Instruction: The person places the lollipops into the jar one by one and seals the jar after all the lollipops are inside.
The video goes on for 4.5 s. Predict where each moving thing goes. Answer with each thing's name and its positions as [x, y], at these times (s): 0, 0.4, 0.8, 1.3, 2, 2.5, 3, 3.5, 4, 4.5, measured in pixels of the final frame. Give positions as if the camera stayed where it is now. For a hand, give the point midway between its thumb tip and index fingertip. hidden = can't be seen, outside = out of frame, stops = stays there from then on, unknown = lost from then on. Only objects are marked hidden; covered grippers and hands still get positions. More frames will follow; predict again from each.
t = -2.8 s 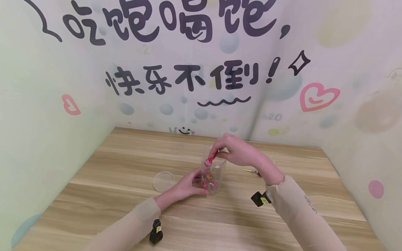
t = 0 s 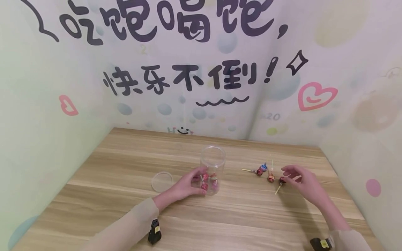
dark red lollipop: [281, 182] [281, 182] [282, 181] [279, 183] [276, 188] [273, 187] [268, 171] [257, 159] [248, 150] [234, 143]
right hand: [282, 173] [284, 183] [285, 181] [279, 182] [275, 190] [274, 187] [270, 171] [259, 160] [250, 150] [235, 144]

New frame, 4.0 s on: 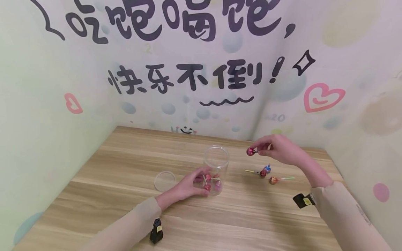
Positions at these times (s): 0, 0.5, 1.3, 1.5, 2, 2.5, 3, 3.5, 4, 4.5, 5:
dark red lollipop: [252, 151] [238, 144] [214, 152] [213, 155] [212, 157] [212, 159] [210, 161] [210, 161] [209, 162] [210, 162] [213, 180]
right hand: [254, 151] [239, 144] [216, 150] [215, 153] [214, 155] [214, 156] [212, 159] [212, 159] [212, 159] [212, 160] [218, 147]

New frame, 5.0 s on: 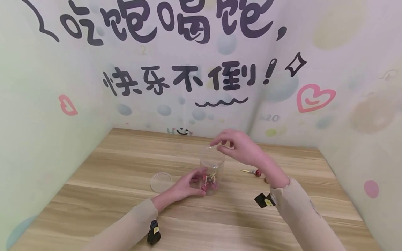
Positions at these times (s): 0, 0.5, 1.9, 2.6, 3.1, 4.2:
right hand: [213, 147] [242, 150] [272, 179] [273, 178] [272, 180] [268, 182]

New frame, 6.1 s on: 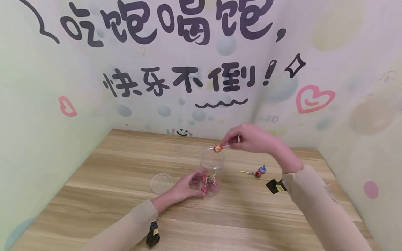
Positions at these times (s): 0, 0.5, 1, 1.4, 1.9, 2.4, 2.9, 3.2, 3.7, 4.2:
orange lollipop: [219, 148] [207, 156] [207, 159] [205, 161] [205, 163] [205, 163] [203, 180] stops
right hand: [225, 147] [213, 154] [213, 156] [211, 158] [211, 158] [211, 158] [208, 158] [207, 157] [224, 148] [243, 155]

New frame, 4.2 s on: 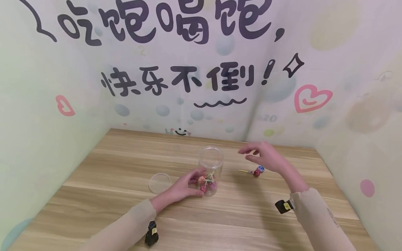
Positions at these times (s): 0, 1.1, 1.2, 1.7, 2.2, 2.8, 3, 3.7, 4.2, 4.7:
blue lollipop: [261, 169] [264, 169] [264, 169] [266, 171] [266, 171] [265, 172] [262, 170] [253, 155] [242, 147] [229, 144]
right hand: [241, 155] [265, 166] [266, 168] [270, 171] [271, 174] [269, 173] [267, 172] [258, 157] [247, 148] [234, 144]

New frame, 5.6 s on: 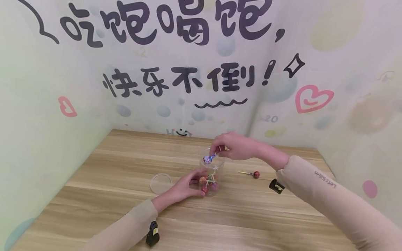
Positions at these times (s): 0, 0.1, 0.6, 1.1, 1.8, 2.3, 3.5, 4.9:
blue lollipop: [209, 159] [208, 160] [207, 163] [207, 164] [207, 165] [204, 179] stops
right hand: [214, 156] [214, 156] [211, 159] [211, 160] [211, 160] [208, 156] [238, 144] [253, 171]

